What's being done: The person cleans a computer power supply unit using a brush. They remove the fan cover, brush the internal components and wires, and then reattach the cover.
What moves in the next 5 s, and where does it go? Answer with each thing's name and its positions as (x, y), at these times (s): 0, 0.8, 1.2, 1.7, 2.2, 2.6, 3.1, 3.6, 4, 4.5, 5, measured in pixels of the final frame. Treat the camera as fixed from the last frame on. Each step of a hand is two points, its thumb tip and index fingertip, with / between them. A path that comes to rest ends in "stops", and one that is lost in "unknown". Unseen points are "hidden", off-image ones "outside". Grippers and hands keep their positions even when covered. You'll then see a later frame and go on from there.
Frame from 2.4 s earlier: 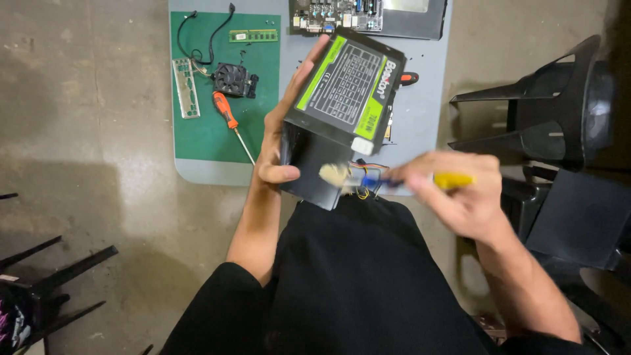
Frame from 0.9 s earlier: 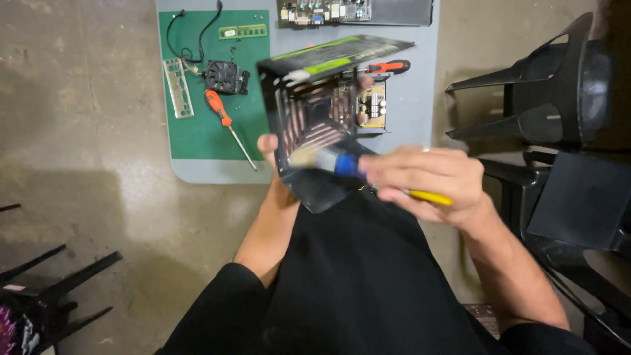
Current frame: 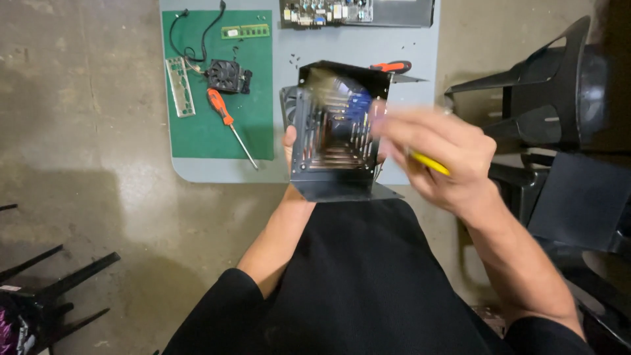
paintbrush with blue and yellow handle: (375, 120) (371, 119) (399, 115) (431, 68) (365, 137) (373, 134) (374, 142) (333, 129) (338, 151) (338, 108) (380, 111)
black power supply cover with fan grille and green label: (340, 131) (340, 128) (322, 118) (273, 115) (288, 127) (289, 128) (290, 121) (303, 126) (300, 119) (313, 135) (316, 139)
left hand: (292, 122)/(365, 101) (288, 123)/(345, 116) (271, 118)/(331, 99) (221, 124)/(268, 71) (228, 127)/(285, 87) (231, 130)/(279, 101) (233, 128)/(306, 87) (244, 115)/(304, 89) (256, 123)/(301, 98) (275, 133)/(322, 119) (294, 144)/(326, 131)
right hand: (381, 143)/(375, 133) (377, 138)/(366, 134) (413, 127)/(405, 113) (467, 94)/(441, 69) (388, 145)/(369, 140) (395, 133)/(376, 136) (399, 139)/(380, 145) (362, 143)/(337, 134) (371, 152)/(348, 152) (361, 137)/(349, 123) (403, 130)/(392, 123)

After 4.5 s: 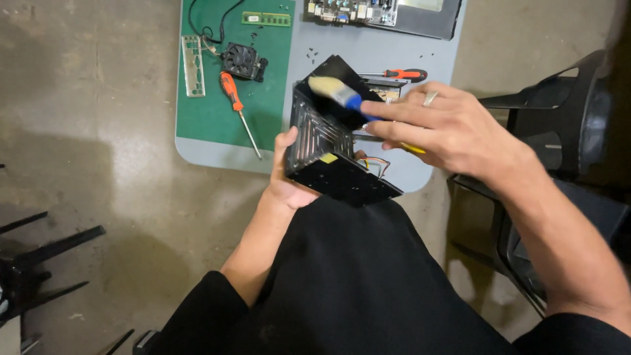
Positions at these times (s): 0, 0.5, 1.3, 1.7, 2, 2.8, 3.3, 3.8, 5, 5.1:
paintbrush with blue and yellow handle: (365, 110) (410, 119) (371, 138) (381, 153) (446, 111) (392, 165) (391, 171) (400, 167) (415, 149) (418, 147)
black power supply cover with fan grille and green label: (333, 133) (334, 138) (344, 111) (328, 95) (260, 99) (267, 110) (273, 112) (283, 102) (283, 107) (283, 107)
left hand: (295, 126)/(344, 119) (312, 140)/(344, 131) (318, 160)/(316, 68) (318, 147)/(297, 57) (270, 120)/(232, 64) (293, 120)/(258, 86) (304, 116)/(268, 87) (312, 105)/(278, 77) (369, 180)/(351, 165) (374, 174)/(357, 164)
right hand: (383, 142)/(373, 127) (430, 142)/(419, 133) (402, 127)/(388, 130) (411, 124)/(393, 133) (473, 94)/(447, 102) (372, 168)/(388, 158) (374, 176)/(387, 164) (385, 170)/(394, 161) (395, 148)/(399, 145) (397, 145)/(402, 140)

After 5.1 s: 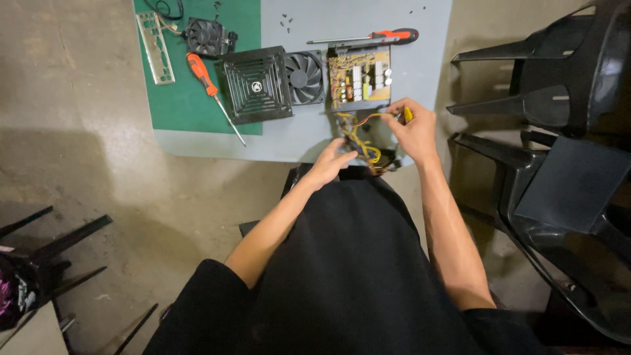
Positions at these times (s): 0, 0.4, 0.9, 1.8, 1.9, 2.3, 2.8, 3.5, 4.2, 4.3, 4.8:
paintbrush with blue and yellow handle: (406, 117) (401, 140) (417, 137) (411, 137) (414, 133) (433, 123) (437, 87) (449, 119) (425, 107) (423, 106) (423, 100)
black power supply cover with fan grille and green label: (257, 85) (257, 85) (258, 87) (263, 87) (262, 87) (333, 70) (383, 69) (402, 68) (395, 64) (388, 62) (383, 68)
left hand: (362, 150)/(345, 139) (316, 142)/(318, 137) (242, 100)/(227, 91) (237, 105)/(232, 94) (236, 105)/(231, 94) (303, 91)/(296, 78) (362, 90)/(354, 82) (360, 89)/(359, 61) (355, 36)/(341, 8) (337, 51)/(324, 35) (342, 84)/(341, 68)
right hand: (384, 116)/(389, 111) (388, 150)/(384, 125) (400, 135)/(404, 119) (391, 129)/(392, 119) (394, 124)/(395, 115) (416, 94)/(406, 83) (413, 75)/(409, 72) (424, 92)/(450, 99) (417, 56)/(410, 62) (413, 54)/(407, 56) (405, 59)/(403, 50)

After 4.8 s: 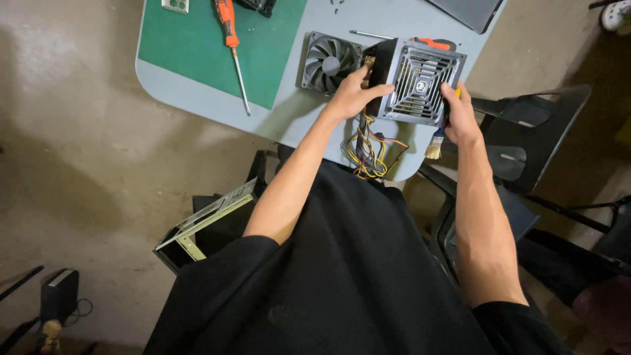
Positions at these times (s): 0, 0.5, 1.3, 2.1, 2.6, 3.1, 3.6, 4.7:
paintbrush with blue and yellow handle: (444, 126) (441, 125) (443, 130) (460, 127) (334, 122) (381, 161) (404, 164) (415, 102)
black power supply cover with fan grille and green label: (418, 84) (417, 81) (424, 81) (423, 89) (282, 74) (289, 65) stops
left hand: (392, 86)/(386, 70) (390, 85)/(373, 76) (398, 115)/(375, 66) (394, 109)/(375, 64) (259, 81)/(251, 63) (262, 74)/(255, 55) (372, 134)/(361, 116) (376, 108)/(357, 101)
right hand: (444, 83)/(440, 73) (439, 82)/(441, 78) (451, 81)/(447, 77) (444, 99)/(470, 70) (303, 100)/(325, 72) (371, 126)/(366, 114) (386, 165)/(396, 146) (415, 103)/(414, 105)

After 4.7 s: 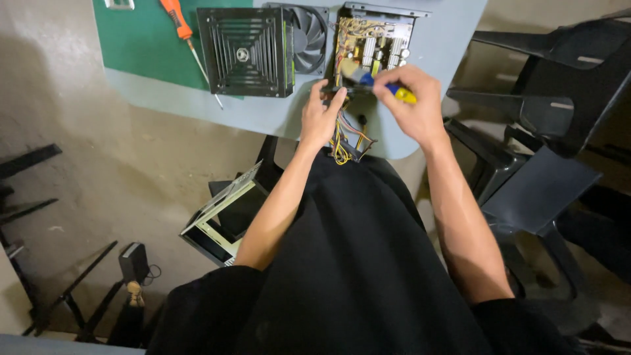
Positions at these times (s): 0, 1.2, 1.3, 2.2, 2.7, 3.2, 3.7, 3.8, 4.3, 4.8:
paintbrush with blue and yellow handle: (377, 84) (439, 102) (448, 104) (395, 80) (393, 89) (399, 94) (406, 80) (396, 90) (367, 96) (368, 89)
open power supply base with circuit board and wires: (374, 49) (372, 65) (371, 64) (378, 71) (378, 74) (380, 75) (390, 79) (389, 79) (390, 75) (389, 72)
left hand: (342, 90)/(328, 81) (346, 93)/(328, 79) (346, 93)/(327, 81) (354, 102)/(343, 85) (360, 115)/(345, 95) (364, 112)/(346, 94) (375, 114)/(346, 80) (373, 116)/(346, 81) (383, 121)/(344, 86) (378, 113)/(338, 78)
right hand: (377, 85)/(376, 88) (430, 103)/(433, 95) (440, 104)/(447, 97) (390, 79)/(388, 68) (389, 98)/(384, 92) (395, 96)/(391, 96) (407, 86)/(399, 80) (392, 93)/(387, 90) (367, 97)/(363, 93) (366, 97)/(363, 90)

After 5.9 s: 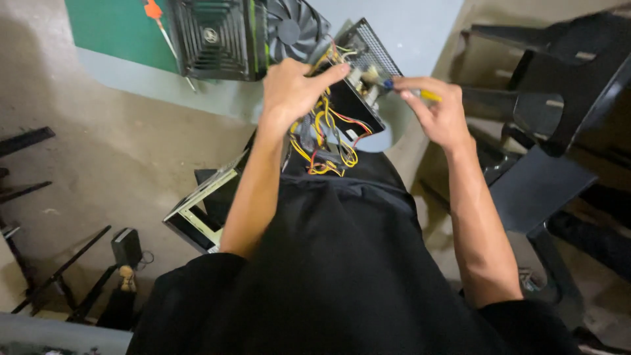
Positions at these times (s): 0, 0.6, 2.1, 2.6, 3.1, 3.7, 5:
paintbrush with blue and yellow handle: (398, 86) (393, 59) (409, 43) (410, 36) (382, 20) (378, 25) (410, 58)
left hand: (349, 68)/(304, 91) (360, 60)/(327, 84) (366, 68)/(317, 82) (365, 70)/(326, 87) (365, 70)/(320, 84) (364, 71)/(317, 84) (360, 73)/(315, 84)
right hand: (401, 92)/(395, 87) (393, 73)/(386, 64) (402, 65)/(403, 59) (406, 37)/(407, 33) (372, 20)/(375, 18) (376, 15)/(384, 16) (408, 62)/(406, 62)

